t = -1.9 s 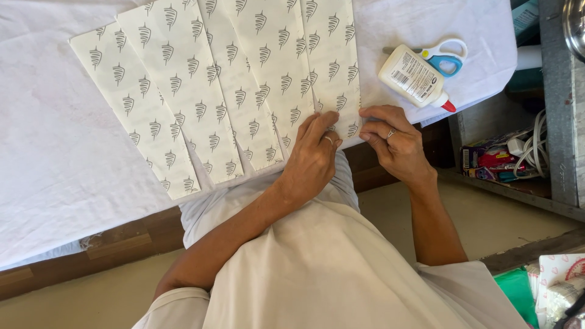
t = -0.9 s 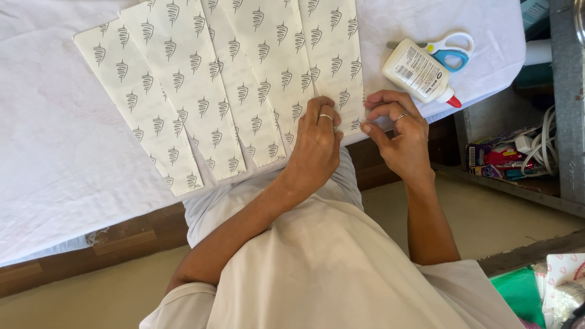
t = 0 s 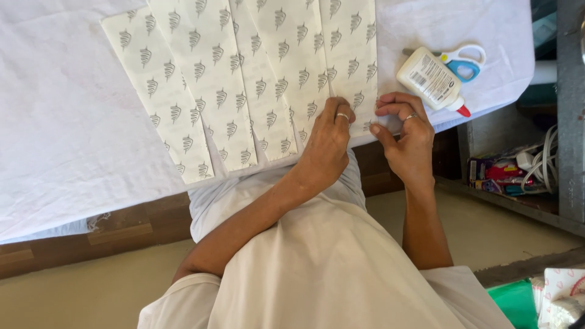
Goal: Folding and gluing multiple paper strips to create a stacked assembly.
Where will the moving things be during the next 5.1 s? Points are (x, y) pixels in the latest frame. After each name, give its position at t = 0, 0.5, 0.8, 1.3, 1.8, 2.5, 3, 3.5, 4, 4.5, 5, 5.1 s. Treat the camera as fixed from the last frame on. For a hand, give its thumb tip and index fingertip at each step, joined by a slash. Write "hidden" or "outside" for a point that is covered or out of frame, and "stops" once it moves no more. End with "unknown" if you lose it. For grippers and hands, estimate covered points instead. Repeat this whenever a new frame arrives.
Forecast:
leaf-printed paper strip: (297, 60) (299, 63) (302, 67) (304, 70) (304, 72) (308, 72) (310, 67) (314, 63) stops
left hand: (341, 131)/(351, 124) (311, 154)/(310, 142) (312, 155)/(308, 155) (311, 147)/(307, 153) (306, 148)/(306, 140) (307, 146)/(308, 138) (303, 148)/(312, 140) (269, 165)/(265, 153) (269, 167)/(268, 165) (269, 158)/(266, 161) (266, 160)/(265, 162) (264, 160)/(264, 161)
right hand: (370, 121)/(378, 113) (327, 151)/(323, 137) (332, 151)/(331, 146) (329, 143)/(334, 145) (327, 138)/(333, 131) (330, 137)/(334, 128) (333, 133)/(332, 126) (307, 146)/(303, 130) (290, 163)/(289, 158) (287, 155)/(292, 158) (278, 154)/(287, 151) (283, 151)/(289, 151)

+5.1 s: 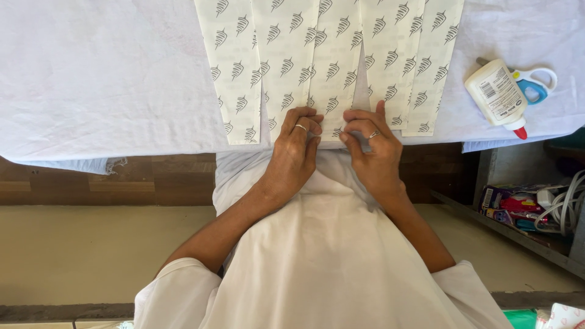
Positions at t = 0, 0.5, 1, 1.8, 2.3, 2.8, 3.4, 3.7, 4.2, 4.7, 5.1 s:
leaf-printed paper strip: (335, 68) (335, 66) (335, 66) (343, 55) stops
left hand: (316, 137)/(316, 137) (324, 136)/(316, 128) (319, 132)/(318, 128) (289, 149)/(287, 128) (282, 147)/(281, 138) (284, 142)/(281, 140) (282, 138)/(277, 132) (276, 135)/(276, 128) (278, 136)/(274, 127) (243, 156)/(235, 145) (226, 152)/(224, 146)
right hand: (339, 132)/(346, 132) (343, 132)/(346, 133) (341, 129)/(345, 126) (340, 133)/(339, 116) (299, 146)/(300, 137) (305, 142)/(308, 143) (296, 135)/(304, 133) (304, 136)/(308, 135) (299, 136)/(304, 133) (286, 138)/(274, 138) (245, 150)/(246, 144)

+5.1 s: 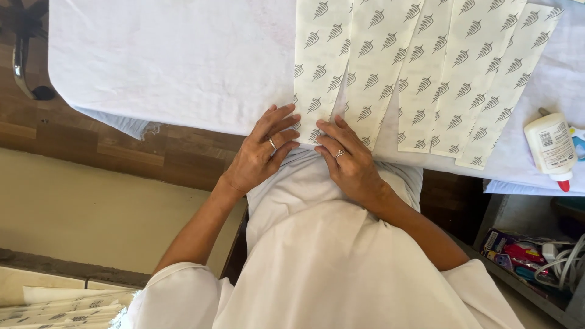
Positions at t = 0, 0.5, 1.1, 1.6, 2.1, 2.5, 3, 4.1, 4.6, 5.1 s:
leaf-printed paper strip: (512, 88) (512, 88) (512, 88) (512, 88) (512, 88) (512, 88) (485, 52) (508, 22) stops
leaf-printed paper strip: (471, 73) (471, 73) (471, 73) (471, 73) (471, 73) (477, 64) (434, 53) (460, 28) stops
leaf-printed paper strip: (377, 68) (377, 68) (377, 68) (377, 68) (377, 68) (377, 68) (386, 40) (409, 17) stops
leaf-printed paper strip: (321, 66) (319, 67) (319, 67) (319, 65) (324, 52) (328, 55) (366, 13) (381, 8) stops
left hand: (297, 143)/(297, 137) (297, 136)/(295, 137) (298, 135)/(290, 129) (308, 133)/(292, 122) (299, 131)/(286, 119) (306, 114)/(299, 99) (393, 106)/(376, 65) (354, 154)/(355, 149) (306, 145)/(306, 142) (285, 144)/(279, 143)
right hand: (315, 145)/(318, 139) (316, 138)/(321, 142) (311, 135)/(318, 130) (318, 136)/(321, 130) (314, 134)/(321, 127) (416, 107)/(448, 82) (428, 106)/(474, 69) (386, 164)/(376, 156) (422, 163)/(419, 162) (444, 167)/(448, 170)

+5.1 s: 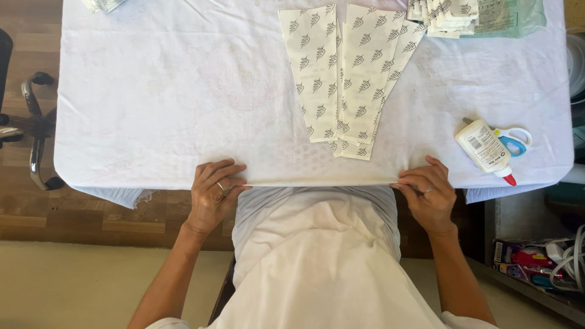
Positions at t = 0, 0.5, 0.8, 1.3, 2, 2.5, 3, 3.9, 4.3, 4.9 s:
thin stack of printed paper strips: hidden hidden (331, 78) (330, 82) (302, 109) (330, 114) (327, 114) (333, 113) (305, 169) (283, 202)
left hand: (249, 183)/(244, 183) (277, 121)/(271, 121) (319, 80)/(299, 63) (334, 109)/(309, 89) (272, 111)/(232, 62) (293, 123)/(273, 77) (291, 113)/(273, 76) (263, 102)/(232, 58) (401, 186)/(404, 187) (393, 192)/(388, 193)
right hand: (392, 179)/(397, 181) (400, 103)/(403, 102) (345, 84)/(362, 69) (336, 94)/(363, 74) (342, 120)/(324, 107) (371, 129)/(391, 97) (380, 132)/(397, 97) (408, 133)/(432, 107) (397, 190)/(442, 179) (421, 195)/(442, 171)

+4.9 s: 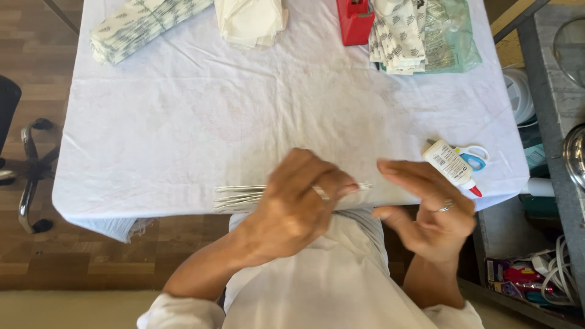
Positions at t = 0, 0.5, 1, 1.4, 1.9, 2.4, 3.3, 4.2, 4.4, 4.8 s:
thin stack of printed paper strips: (261, 196) (336, 158) (314, 139) (297, 116) (271, 103) (297, 92) (409, 12) hidden hidden hidden
thick stack of printed paper strips: (399, 35) (399, 35) (399, 35) (399, 35) (399, 35) (399, 35) (399, 35) outside stops
small bottle with green cap: hidden hidden hidden hidden (401, 3) (320, 34) stops
left hand: (348, 183)/(345, 185) (277, 156)/(279, 152) (281, 142)/(267, 108) (256, 114)/(249, 91) (229, 100)/(220, 75) (255, 81)/(254, 57) (286, 74)/(283, 52) (278, 87)/(278, 70) stops
right hand: (379, 191)/(392, 169) (395, 155)/(405, 150) (359, 149)/(362, 137) (399, 56)/(404, 43) outside (314, 23)/outside (411, 2)/outside (384, 10)/(400, 12) (385, 8)/(400, 9) (389, 10)/(404, 6)

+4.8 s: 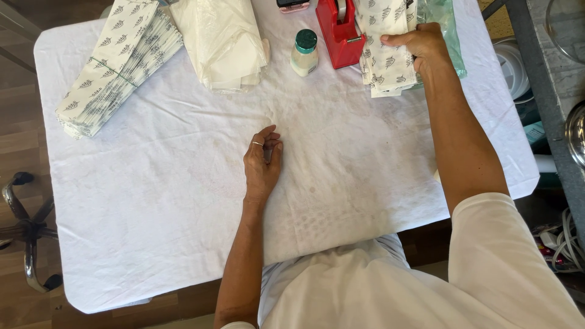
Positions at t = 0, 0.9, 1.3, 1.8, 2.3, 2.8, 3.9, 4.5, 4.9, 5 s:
thick stack of printed paper strips: (388, 46) (336, 124) (292, 159) (302, 188) (311, 188) (323, 186) (324, 185) (327, 182) (325, 181) (322, 179)
left hand: (277, 145)/(274, 129) (350, 184)/(326, 144) (311, 183)/(291, 159) (245, 233)/(199, 187) (301, 240)/(252, 171) (304, 221)/(263, 175) (306, 224)/(264, 182) (312, 217)/(271, 173) stops
right hand: (377, 41)/(392, 31) (369, 176)/(387, 129) (333, 210)/(334, 169) (350, 195)/(331, 166) (335, 204)/(333, 154) (319, 235)/(335, 161) (361, 205)/(387, 147) (375, 216)/(388, 151) (350, 221)/(383, 154) (347, 225)/(370, 160)

